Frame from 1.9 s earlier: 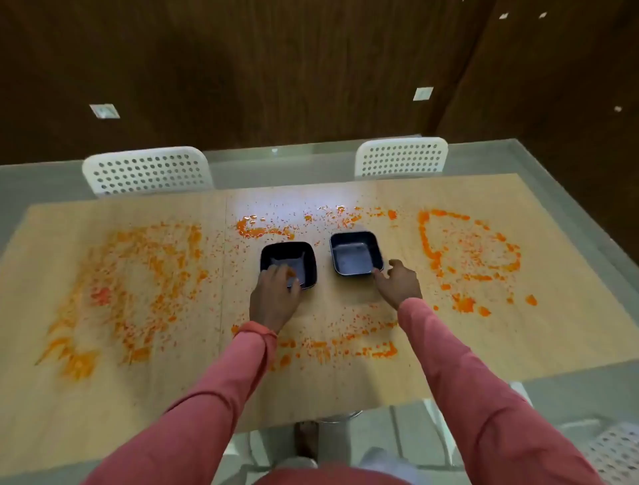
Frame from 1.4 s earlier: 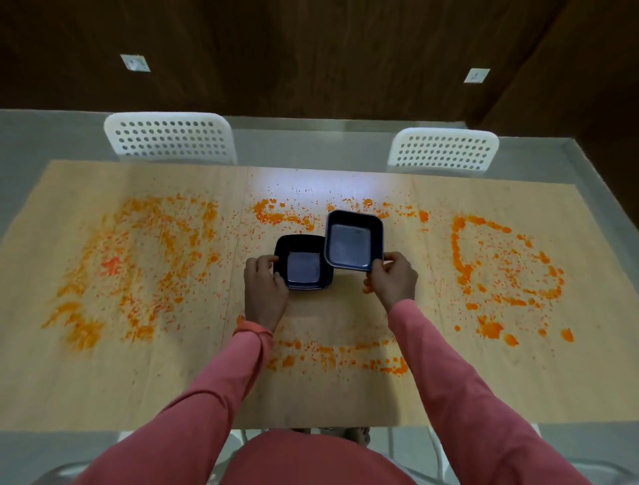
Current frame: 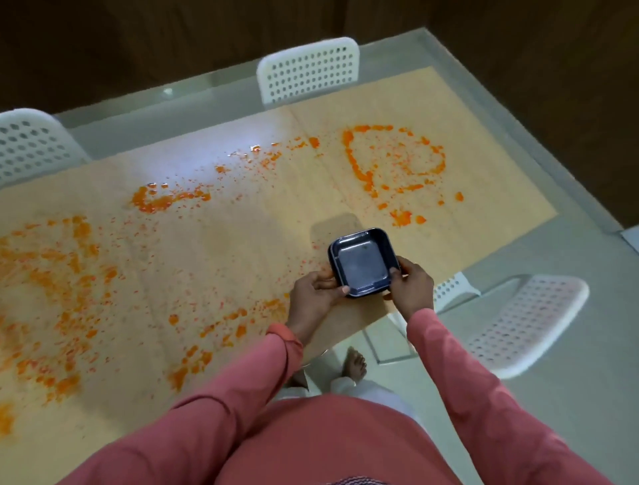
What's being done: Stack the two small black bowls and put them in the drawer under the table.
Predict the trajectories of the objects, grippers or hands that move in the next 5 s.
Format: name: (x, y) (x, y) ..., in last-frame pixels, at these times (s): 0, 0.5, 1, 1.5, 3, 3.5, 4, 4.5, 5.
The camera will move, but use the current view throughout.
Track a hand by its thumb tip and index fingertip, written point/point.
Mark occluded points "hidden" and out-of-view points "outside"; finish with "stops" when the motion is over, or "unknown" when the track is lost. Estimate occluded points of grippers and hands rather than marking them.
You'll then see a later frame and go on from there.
small black square bowl: (362, 262) (374, 263) (377, 261) (377, 261) (380, 272) (341, 374) (321, 397) (318, 383) (318, 392)
small black square bowl: (362, 266) (375, 267) (378, 265) (378, 265) (380, 276) (338, 378) (322, 400) (319, 386) (319, 395)
white drawer with metal handle: hidden hidden (322, 371) (310, 359) (327, 418) (327, 418) (327, 418) (327, 418) (324, 404)
left hand: (348, 291)/(334, 279) (356, 301)/(348, 286) (291, 378)/(292, 369) (260, 406)/(270, 386) (255, 403)/(266, 385) (254, 398)/(266, 382) (253, 401)/(265, 392) (253, 403)/(265, 388) (254, 400)/(266, 386)
right hand: (395, 271)/(386, 264) (414, 272)/(416, 277) (340, 357)/(342, 358) (322, 383)/(308, 355) (390, 287)/(392, 291) (360, 368)/(353, 367) (335, 386)/(342, 375) (313, 392)/(313, 392) (329, 446)/(341, 431)

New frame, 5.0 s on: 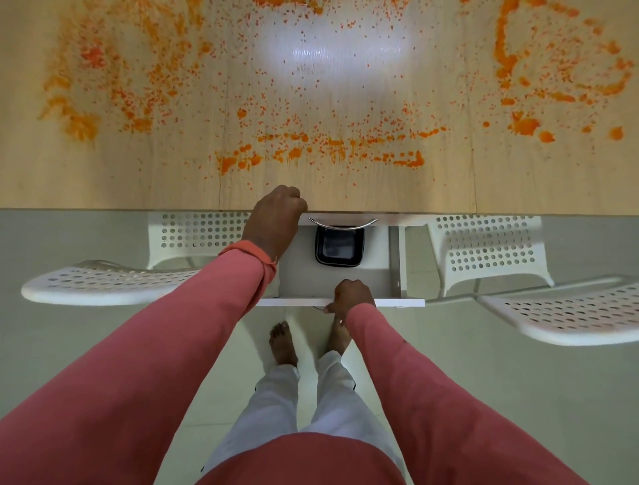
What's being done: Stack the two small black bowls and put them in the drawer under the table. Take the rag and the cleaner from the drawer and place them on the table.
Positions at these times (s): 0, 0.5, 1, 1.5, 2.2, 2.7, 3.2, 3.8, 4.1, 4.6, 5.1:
white drawer with metal handle: (337, 270) (340, 244) (331, 237) stops
white drawer with metal handle: (342, 220) (342, 220) (345, 222) (346, 232) (342, 269) stops
plaid rag: hidden hidden hidden hidden (382, 233) (364, 258) (390, 241) (447, 169) stops
clear spray bottle with blue nozzle: hidden hidden hidden hidden (307, 258) (307, 258) (307, 258) (307, 258) (307, 258) (294, 257) (319, 267)
left hand: (281, 214)/(296, 211) (284, 212)/(297, 209) (283, 212)/(297, 210) (289, 211)/(298, 213) (289, 210)/(300, 208) (291, 210)/(301, 207) (295, 211)/(302, 208) (295, 212)/(301, 211) (292, 213)/(302, 207) (237, 241)/(253, 194) (231, 238)/(254, 195)
right hand: (323, 310)/(339, 307) (342, 262)/(344, 252) (352, 237)/(350, 228) (344, 248)/(349, 254) (372, 247)/(388, 228) (371, 257)/(388, 251) (393, 238)/(398, 221) (462, 170)/(481, 180) (366, 232)/(373, 243) (288, 252)/(320, 239) (349, 279)/(363, 265)

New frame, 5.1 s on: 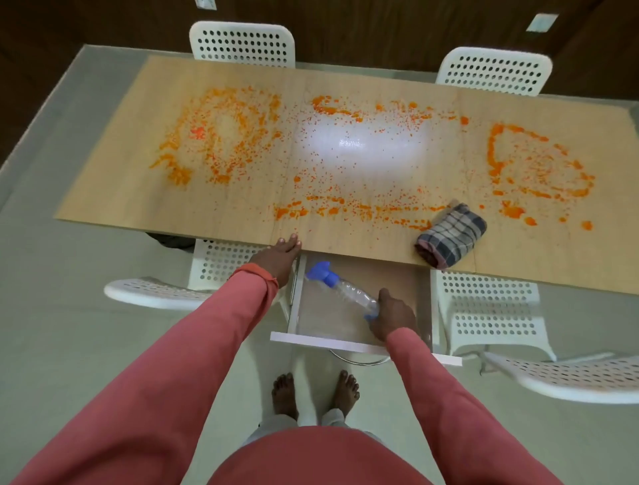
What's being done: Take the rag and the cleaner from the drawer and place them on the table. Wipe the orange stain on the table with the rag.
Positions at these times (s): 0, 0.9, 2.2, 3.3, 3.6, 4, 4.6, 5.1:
white drawer with metal handle: (363, 310) (363, 310) (347, 268) (399, 269) hidden hidden hidden hidden
plaid rag: (451, 236) (451, 236) (451, 236) (461, 232) (493, 215) (496, 222) (498, 216) (522, 232)
clear spray bottle with blue nozzle: (349, 292) (351, 184) stops
left hand: (277, 267)/(299, 237) (273, 267)/(300, 236) (275, 263)/(301, 238) (417, 230)/(426, 217) (495, 193)/(489, 196) (502, 192)/(510, 206) (506, 185)/(501, 204) (502, 215)/(492, 222)
right hand: (367, 316)/(379, 305) (330, 223)/(364, 211) (360, 269)/(357, 262) (470, 236)/(475, 243) (499, 220)/(514, 209) (495, 217)/(506, 202) (488, 207)/(507, 205) (520, 228)/(539, 216)

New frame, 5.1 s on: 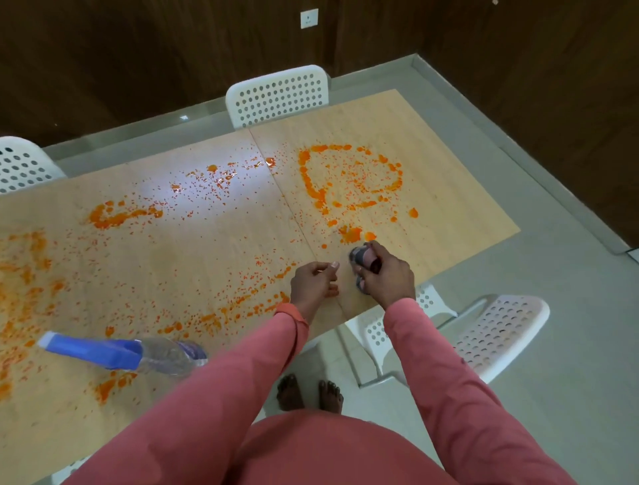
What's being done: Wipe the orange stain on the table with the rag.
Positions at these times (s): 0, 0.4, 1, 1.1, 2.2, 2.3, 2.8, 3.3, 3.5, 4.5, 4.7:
plaid rag: (364, 262) (347, 248) (319, 248) (330, 247) (346, 263) (345, 265) (366, 251) (334, 231) (378, 213) (346, 230) (416, 224)
left hand: (337, 263)/(335, 269) (317, 300)/(318, 295) (315, 301)/(316, 303) (315, 300)/(316, 297) (352, 255)/(350, 258) (349, 253)/(347, 257) (343, 256)/(353, 262) (321, 282)/(312, 269) (322, 282)/(312, 266) (319, 278)/(314, 266) (334, 270)/(332, 248)
right hand: (359, 265)/(369, 243) (349, 256)/(356, 238) (325, 255)/(324, 232) (333, 255)/(334, 229) (346, 291)/(345, 258) (337, 291)/(350, 252) (379, 262)/(374, 239) (342, 244)/(335, 238) (388, 225)/(388, 211) (359, 232)/(347, 211) (425, 247)/(430, 228)

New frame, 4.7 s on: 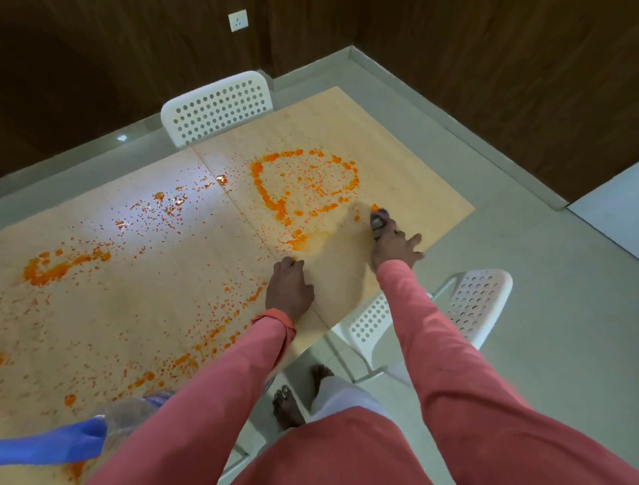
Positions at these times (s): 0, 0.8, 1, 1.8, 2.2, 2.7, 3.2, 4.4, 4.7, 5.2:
plaid rag: (378, 223) (338, 204) (342, 199) (373, 185) (330, 195) (252, 215) (223, 239) (199, 266) (302, 257) (268, 254)
left hand: (307, 283)/(300, 260) (334, 270)/(322, 260) (334, 270)/(322, 256) (332, 269)/(322, 251) (304, 267)/(292, 251) (284, 282)/(267, 273) (266, 300)/(256, 287) (235, 327)/(225, 311) (232, 328)/(216, 304) (231, 326)/(214, 305)
right hand: (391, 243)/(392, 222) (348, 218)/(346, 205) (353, 204)/(347, 188) (377, 194)/(376, 187) (342, 208)/(328, 188) (267, 223)/(247, 211) (236, 247)/(217, 233) (222, 277)/(196, 260) (312, 279)/(307, 255) (281, 260)/(262, 234)

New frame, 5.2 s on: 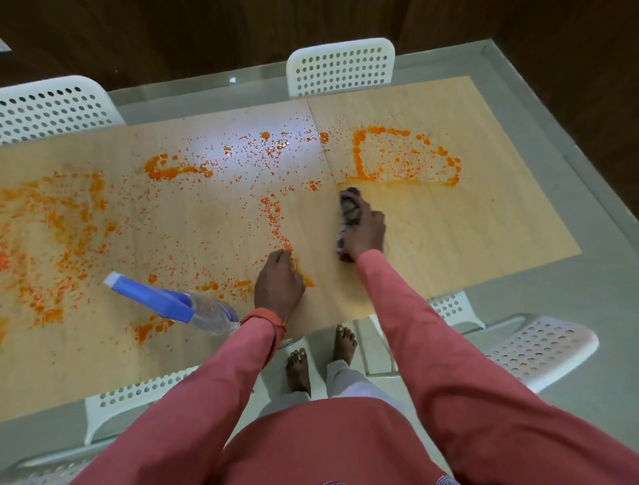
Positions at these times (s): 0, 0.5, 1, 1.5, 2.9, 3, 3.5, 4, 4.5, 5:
plaid rag: (348, 220) (434, 212) (460, 162) (464, 148) (490, 139) (478, 138) (469, 100) (405, 143) (385, 127) (392, 92)
left hand: (294, 271)/(285, 248) (356, 229)/(347, 208) (383, 215)/(373, 198) (384, 214)/(376, 197) (409, 208)/(403, 187) (404, 206)/(397, 186) (385, 202)/(371, 185) (383, 199)/(370, 184) (334, 165)/(327, 155) (322, 160)/(318, 153)
right hand: (358, 230)/(350, 199) (443, 221)/(444, 196) (461, 179)/(461, 165) (468, 163)/(466, 146) (488, 146)/(487, 137) (470, 147)/(470, 140) (471, 112)/(460, 101) (417, 148)/(397, 141) (397, 132)/(379, 127) (402, 102)/(388, 96)

